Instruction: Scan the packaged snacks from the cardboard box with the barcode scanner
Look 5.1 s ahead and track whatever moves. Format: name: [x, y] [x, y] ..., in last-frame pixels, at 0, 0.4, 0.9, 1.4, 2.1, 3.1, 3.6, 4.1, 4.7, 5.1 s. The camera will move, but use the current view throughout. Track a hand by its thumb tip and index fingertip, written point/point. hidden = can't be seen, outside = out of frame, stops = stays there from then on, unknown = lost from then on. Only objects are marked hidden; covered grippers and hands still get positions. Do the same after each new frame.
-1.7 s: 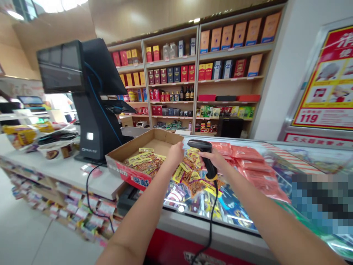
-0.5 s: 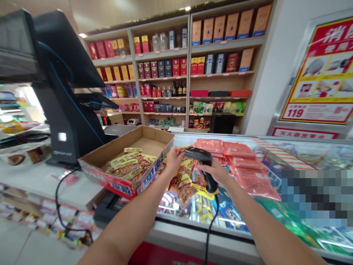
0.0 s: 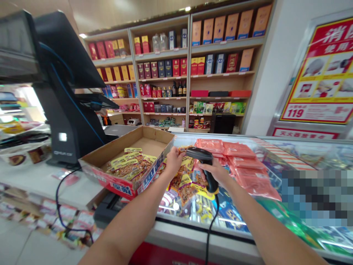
black barcode scanner: [206, 164] [195, 159] [185, 156] [209, 159] [209, 160] [209, 160] [215, 154] [216, 154] [204, 164] [204, 164]
yellow snack packet: [184, 150] [177, 143] hidden hidden hidden hidden hidden hidden hidden hidden
yellow snack packet: hidden hidden hidden hidden [185, 151] [188, 154] [197, 157] [192, 155] [181, 150] [181, 151]
left hand: [183, 153]/[178, 155] [173, 146]/[173, 144] [146, 143]/[147, 133] [196, 164]/[188, 162] [184, 148]/[180, 148] [186, 155]/[185, 152] [192, 156]/[195, 157] [192, 157]/[188, 152] [182, 151]/[177, 147] [182, 152]/[178, 147]
right hand: [198, 165]/[202, 170] [188, 161]/[192, 166] [175, 156]/[180, 161] [201, 158]/[203, 161] [202, 159]/[203, 164] [202, 155]/[201, 159] [205, 154]/[211, 155] [206, 154]/[210, 156] [196, 164]/[199, 167] [196, 164]/[199, 166]

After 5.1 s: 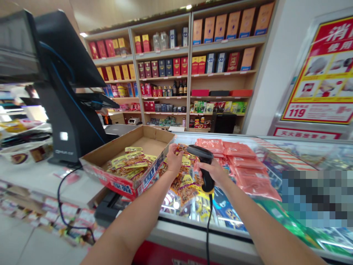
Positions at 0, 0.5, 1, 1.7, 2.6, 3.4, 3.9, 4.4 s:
black barcode scanner: [204, 164] [189, 159] [187, 153] [205, 162] [205, 163] [199, 160] [179, 156] [205, 161]
yellow snack packet: [181, 150] [164, 138] [123, 163] hidden hidden hidden hidden hidden
yellow snack packet: hidden hidden hidden hidden [178, 145] [177, 138] [143, 162] [143, 163]
left hand: [182, 151]/[178, 147] [160, 143]/[159, 135] [163, 149]/[162, 148] unknown
right hand: [195, 164]/[198, 166] [180, 160]/[184, 163] [177, 154]/[181, 157] [197, 161]/[200, 165] [197, 165]/[201, 167] [190, 160]/[193, 165] [169, 156]/[173, 160] [195, 159]/[199, 164]

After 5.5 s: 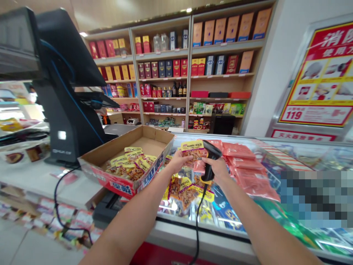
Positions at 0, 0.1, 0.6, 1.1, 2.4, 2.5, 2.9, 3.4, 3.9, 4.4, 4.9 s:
black barcode scanner: [211, 158] [210, 158] [204, 164] [204, 164] [204, 158] [205, 159] [204, 163] [203, 163] [203, 164] [200, 166] [200, 167]
yellow snack packet: [194, 150] [184, 145] [178, 144] [179, 144] [145, 162] stops
yellow snack packet: hidden hidden hidden hidden hidden hidden [178, 158] [188, 157] [188, 158] [176, 149] [176, 150]
left hand: [194, 156]/[192, 152] [188, 150]/[186, 148] [178, 146]/[178, 145] [178, 147]/[178, 146] [177, 164]/[177, 162] [178, 165]/[176, 163] [177, 159]/[176, 156] [191, 154]/[191, 157] [185, 151]/[183, 152] [173, 145]/[172, 146] [173, 145]/[172, 147]
right hand: [201, 158]/[205, 159] [200, 158]/[205, 160] [195, 166]/[200, 169] [195, 166]/[200, 168] [194, 157]/[200, 160] [194, 160]/[200, 163] [195, 163]/[200, 167] [197, 162]/[195, 158] [197, 161]/[195, 158] [192, 168]/[195, 169] [192, 169]/[196, 173]

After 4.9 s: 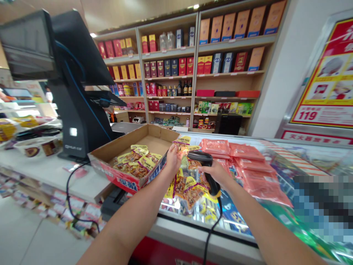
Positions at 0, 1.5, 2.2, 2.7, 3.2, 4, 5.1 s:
black barcode scanner: [206, 167] [209, 157] [213, 162] [214, 160] [214, 161] [211, 164] [183, 153]
yellow snack packet: hidden [179, 175] [189, 155] [196, 156] [191, 149] [188, 148] hidden
left hand: [179, 143]/[177, 146] [173, 187]/[180, 174] [185, 151]/[180, 147] [194, 158]/[196, 152] [192, 151]/[190, 147] [188, 152]/[188, 150] [142, 138]/[128, 124]
right hand: [198, 168]/[201, 172] [201, 156]/[203, 158] [204, 161]/[206, 164] [206, 158]/[205, 158] [205, 160]/[205, 161] [202, 166]/[206, 170] [172, 154]/[175, 155]

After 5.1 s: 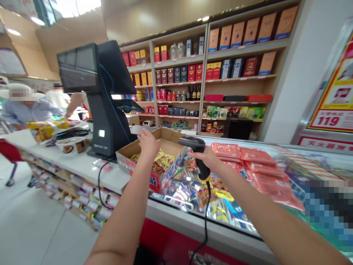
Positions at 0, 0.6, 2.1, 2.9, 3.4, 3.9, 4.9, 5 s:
black barcode scanner: [197, 154] [223, 161] [224, 165] [223, 166] [223, 167] [219, 165] [227, 156] [229, 156]
yellow snack packet: hidden [199, 164] [206, 158] [193, 147] [194, 147] [193, 143] [147, 159] [147, 159]
left hand: [159, 140]/[147, 128] [191, 173]/[194, 168] [212, 159]/[209, 158] [194, 146]/[193, 149] [195, 146]/[195, 149] [192, 143]/[193, 147] [203, 151]/[201, 151] [205, 153]/[202, 154]
right hand: [188, 155]/[190, 155] [215, 160]/[219, 166] [217, 165]/[215, 161] [215, 166]/[218, 168] [215, 168]/[219, 168] [211, 164]/[213, 166] [218, 153]/[220, 155] [220, 154]/[222, 156]

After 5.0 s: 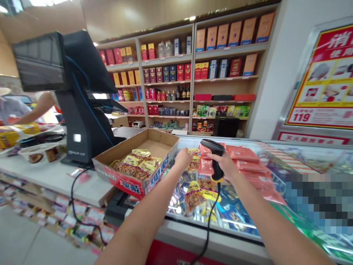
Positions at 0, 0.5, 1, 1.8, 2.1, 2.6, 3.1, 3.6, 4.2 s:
black barcode scanner: [215, 156] [215, 162] [213, 165] [213, 166] [213, 166] [192, 159] [201, 157] [215, 160] [213, 162]
yellow snack packet: [192, 157] [191, 155] [189, 153] [186, 150] [186, 151] [153, 141] [145, 166] stops
yellow snack packet: hidden hidden hidden hidden hidden hidden [188, 158] [192, 156] [187, 166]
right hand: [206, 155]/[209, 156] [206, 161]/[209, 164] [204, 166]/[207, 167] [207, 168]/[209, 166] [205, 167]/[207, 166] [183, 162]/[186, 161] [192, 157]/[196, 159] [207, 160]/[211, 165] [205, 161]/[209, 168]

